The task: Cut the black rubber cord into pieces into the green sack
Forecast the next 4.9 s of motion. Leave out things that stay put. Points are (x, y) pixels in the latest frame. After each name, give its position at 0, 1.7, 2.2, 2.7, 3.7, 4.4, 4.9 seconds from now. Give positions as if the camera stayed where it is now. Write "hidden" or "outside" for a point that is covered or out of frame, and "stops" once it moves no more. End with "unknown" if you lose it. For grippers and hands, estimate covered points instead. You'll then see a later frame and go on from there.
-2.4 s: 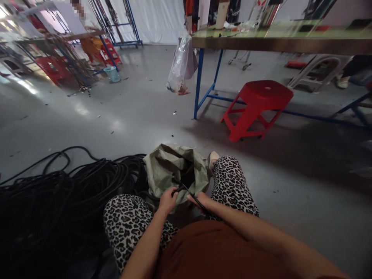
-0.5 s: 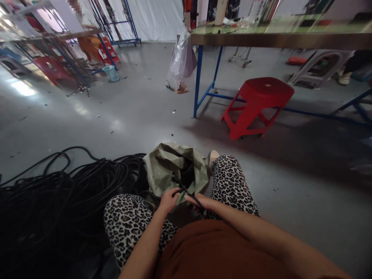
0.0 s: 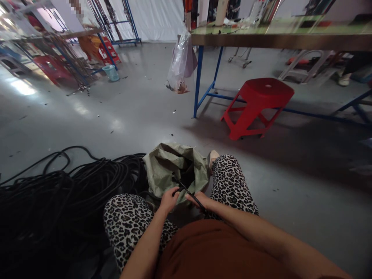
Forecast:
black rubber cord: (176, 191) (176, 190) (179, 184) (179, 185) (180, 187) stops

